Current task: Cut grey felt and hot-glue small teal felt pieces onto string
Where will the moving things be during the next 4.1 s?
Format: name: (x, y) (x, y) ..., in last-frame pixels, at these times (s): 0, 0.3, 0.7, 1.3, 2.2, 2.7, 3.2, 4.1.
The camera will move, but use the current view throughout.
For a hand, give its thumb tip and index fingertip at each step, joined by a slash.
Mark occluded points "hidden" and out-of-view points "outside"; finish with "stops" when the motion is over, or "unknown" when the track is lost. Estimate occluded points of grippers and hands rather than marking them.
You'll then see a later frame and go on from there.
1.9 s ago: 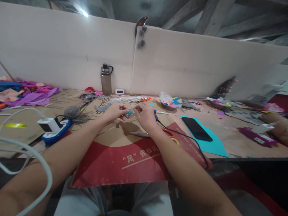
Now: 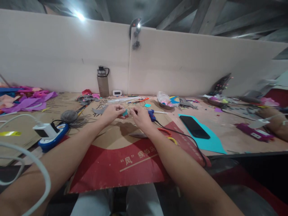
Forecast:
small teal felt piece on grey string: (126, 113) (126, 113) (125, 110) (121, 107) (117, 106) stops
blue hot glue gun: (150, 113) (150, 113) (150, 113) (145, 112) (139, 97) (130, 101) (130, 102) (129, 104)
left hand: (128, 110)/(126, 112) (129, 110)/(126, 112) (126, 108)/(125, 110) (122, 105)/(120, 106) (119, 104)/(117, 106) (116, 101)/(114, 103) stops
right hand: (131, 110)/(130, 114) (131, 109)/(131, 116) (127, 113)/(127, 119) (152, 113)/(154, 116) (140, 105)/(142, 103) (133, 111)/(132, 108) unknown

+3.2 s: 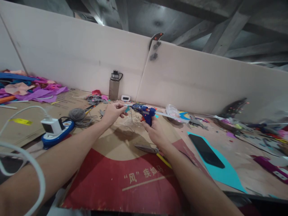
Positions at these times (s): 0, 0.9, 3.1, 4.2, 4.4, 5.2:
small teal felt piece on grey string: (127, 109) (128, 110) (130, 111) (135, 115) stops
blue hot glue gun: (146, 111) (144, 113) (152, 119) (160, 125) stops
left hand: (129, 106)/(128, 108) (129, 107)/(127, 109) (130, 109)/(128, 111) (137, 113)/(134, 116) stops

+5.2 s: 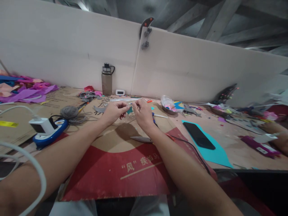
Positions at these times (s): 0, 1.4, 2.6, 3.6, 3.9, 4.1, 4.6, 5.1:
right hand: (134, 102)/(135, 107) (133, 102)/(135, 109) (129, 107)/(131, 111) (130, 109)/(132, 111) stops

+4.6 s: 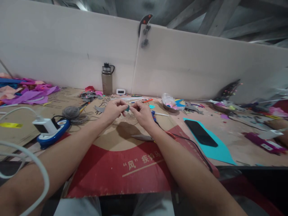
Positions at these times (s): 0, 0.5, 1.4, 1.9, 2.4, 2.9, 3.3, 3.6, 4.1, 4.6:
small teal felt piece on grey string: (127, 109) (128, 107) (121, 101) (119, 98) (120, 101) (120, 103) (121, 100) stops
blue hot glue gun: (153, 114) (153, 114) (153, 114) (146, 112) (144, 106) (141, 97) (141, 97) (139, 98) stops
left hand: (129, 106)/(127, 107) (129, 105)/(127, 106) (121, 98)/(119, 99) (118, 95)/(116, 96) (120, 99)/(119, 99) (120, 99)/(119, 100) (121, 97)/(120, 98) (120, 96)/(120, 98) (121, 97)/(121, 98) (122, 98)/(121, 99)
right hand: (131, 107)/(132, 110) (132, 107)/(133, 110) (126, 115)/(126, 122) (150, 115)/(151, 116) unknown

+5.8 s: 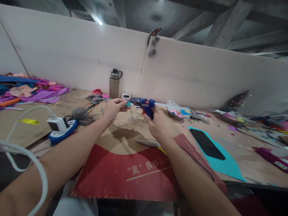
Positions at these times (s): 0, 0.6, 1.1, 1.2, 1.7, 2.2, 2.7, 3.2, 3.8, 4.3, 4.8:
small teal felt piece on grey string: (128, 104) (128, 104) (128, 104) (128, 104) (129, 103) (131, 105) (131, 104) (135, 107) stops
blue hot glue gun: (146, 105) (146, 105) (146, 105) (146, 105) (152, 107) (158, 121) stops
left hand: (128, 101)/(127, 102) (129, 101)/(127, 102) (129, 101)/(127, 102) (129, 101)/(127, 102) (128, 102)/(127, 102) (130, 103)/(131, 103) (129, 103)/(130, 102) (135, 105)/(134, 106) (136, 105)/(136, 105) (136, 106)/(135, 106) (135, 106)/(134, 107)
right hand: (144, 113)/(145, 103) (144, 113)/(146, 102) (145, 113)/(146, 103) (145, 113)/(146, 102) (150, 112)/(149, 111) (147, 112)/(149, 112) (134, 105)/(135, 104) (137, 104)/(136, 106) (138, 103)/(137, 107) (138, 103)/(137, 107) (137, 104)/(137, 109)

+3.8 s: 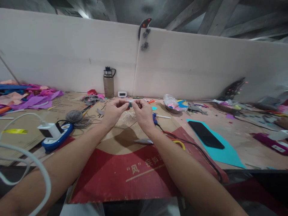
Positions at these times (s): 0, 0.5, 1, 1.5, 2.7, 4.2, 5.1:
right hand: (133, 101)/(132, 105) (133, 101)/(132, 105) (132, 102)/(132, 107) (131, 103)/(131, 108) (131, 104)/(131, 109) (134, 105)/(134, 108) (132, 107)/(132, 111)

